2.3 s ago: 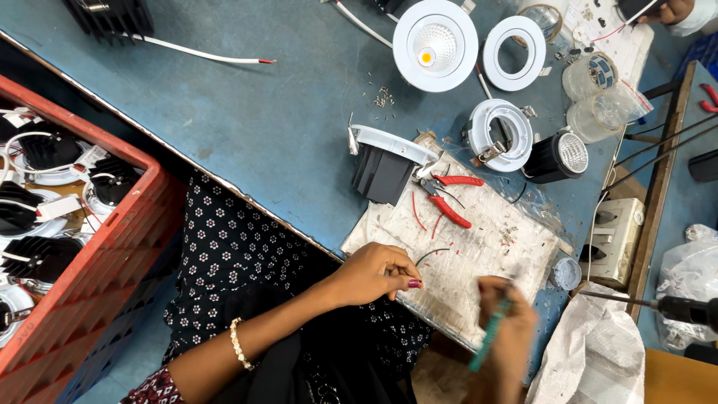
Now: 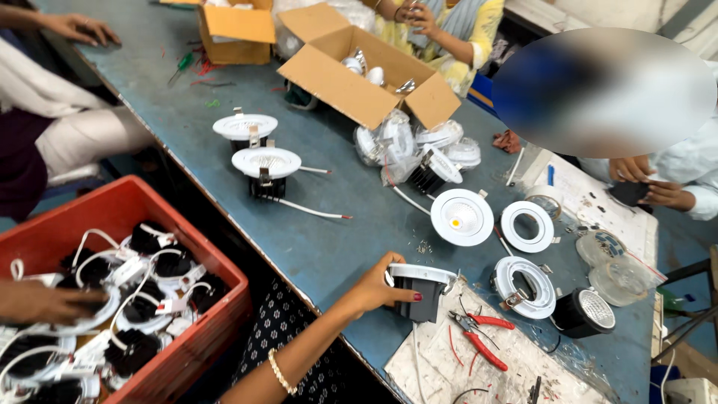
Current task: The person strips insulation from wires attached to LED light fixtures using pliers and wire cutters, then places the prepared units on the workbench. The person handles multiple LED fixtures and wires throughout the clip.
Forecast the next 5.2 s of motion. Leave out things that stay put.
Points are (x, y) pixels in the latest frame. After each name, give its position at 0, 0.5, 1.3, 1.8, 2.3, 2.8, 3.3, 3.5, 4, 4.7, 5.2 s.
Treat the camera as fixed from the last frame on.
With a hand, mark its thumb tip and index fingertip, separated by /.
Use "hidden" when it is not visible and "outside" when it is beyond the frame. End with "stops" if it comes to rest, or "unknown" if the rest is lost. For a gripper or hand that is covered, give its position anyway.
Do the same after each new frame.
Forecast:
white LED downlight with black heatsink: (420, 288) (350, 147) (310, 118) stops
white LED downlight with black heatsink: (461, 218) (461, 218) (461, 218) (470, 226) (412, 316) (381, 310) (395, 285) stops
red-handled wire cutters: (478, 333) (478, 333) (478, 333) (478, 333) (478, 333) (478, 333) (478, 333) (478, 333) (475, 329) outside outside
green-handled wire stripper: hidden hidden outside outside (525, 397) (582, 384) stops
left hand: (416, 297)/(404, 270) (352, 162)/(332, 139) (400, 150)/(388, 143) (465, 218)/(462, 207) (401, 285)/(425, 285) (383, 287)/(394, 300) (438, 337)/(455, 327) (481, 382)/(489, 376) (456, 344)/(475, 334) (470, 358)/(472, 368) (482, 370)/(480, 379)

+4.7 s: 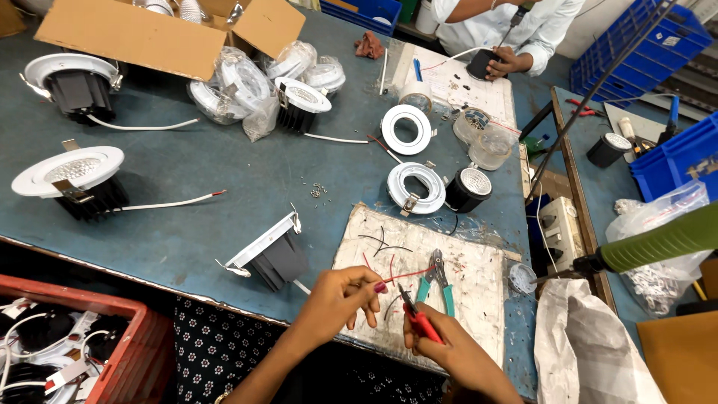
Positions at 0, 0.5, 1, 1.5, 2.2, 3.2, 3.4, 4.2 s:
red-handled wire cutters: (420, 320) (415, 322) (414, 321) (411, 301) (408, 272) (386, 249) stops
green-handled wire stripper: (435, 281) (435, 281) (435, 281) (435, 281) (435, 281) (456, 291) (446, 305) (384, 341)
left hand: (375, 287)/(381, 294) (387, 295)/(390, 301) (387, 295)/(391, 305) (380, 275)/(388, 289) (368, 274)/(382, 280) (363, 304)/(361, 303) (361, 309)/(359, 311) (359, 315)/(366, 306)
right hand: (418, 343)/(410, 334) (414, 348)/(403, 338) (409, 342)/(409, 344) (403, 314)/(411, 324) (402, 285)/(413, 274) (454, 308)/(465, 288) (462, 323)/(443, 298) (400, 352)/(393, 330)

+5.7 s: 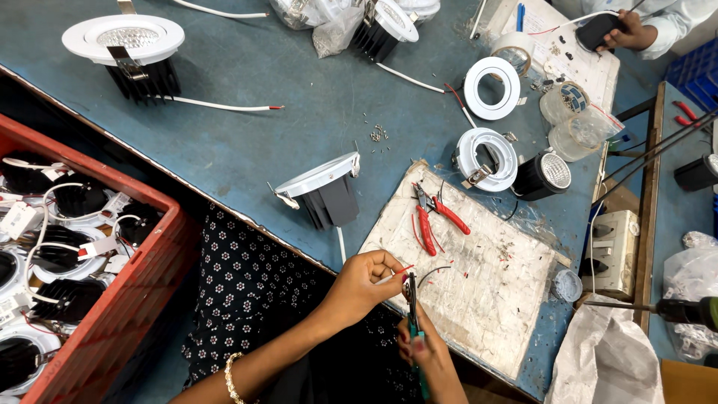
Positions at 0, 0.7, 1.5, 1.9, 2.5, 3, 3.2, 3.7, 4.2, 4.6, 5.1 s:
green-handled wire stripper: (414, 323) (415, 327) (417, 325) (418, 325) (422, 334) (424, 334) (420, 332) (422, 334) (418, 336) (420, 339) (433, 336)
right hand: (412, 335)/(407, 296) (423, 336)/(406, 296) (407, 348)/(413, 299) (405, 350)/(418, 306) (425, 364)/(403, 306) (394, 373)/(428, 299) (389, 365)/(424, 293) (424, 349)/(417, 304) (412, 362)/(416, 310) (423, 344)/(417, 311) (431, 357)/(420, 310)

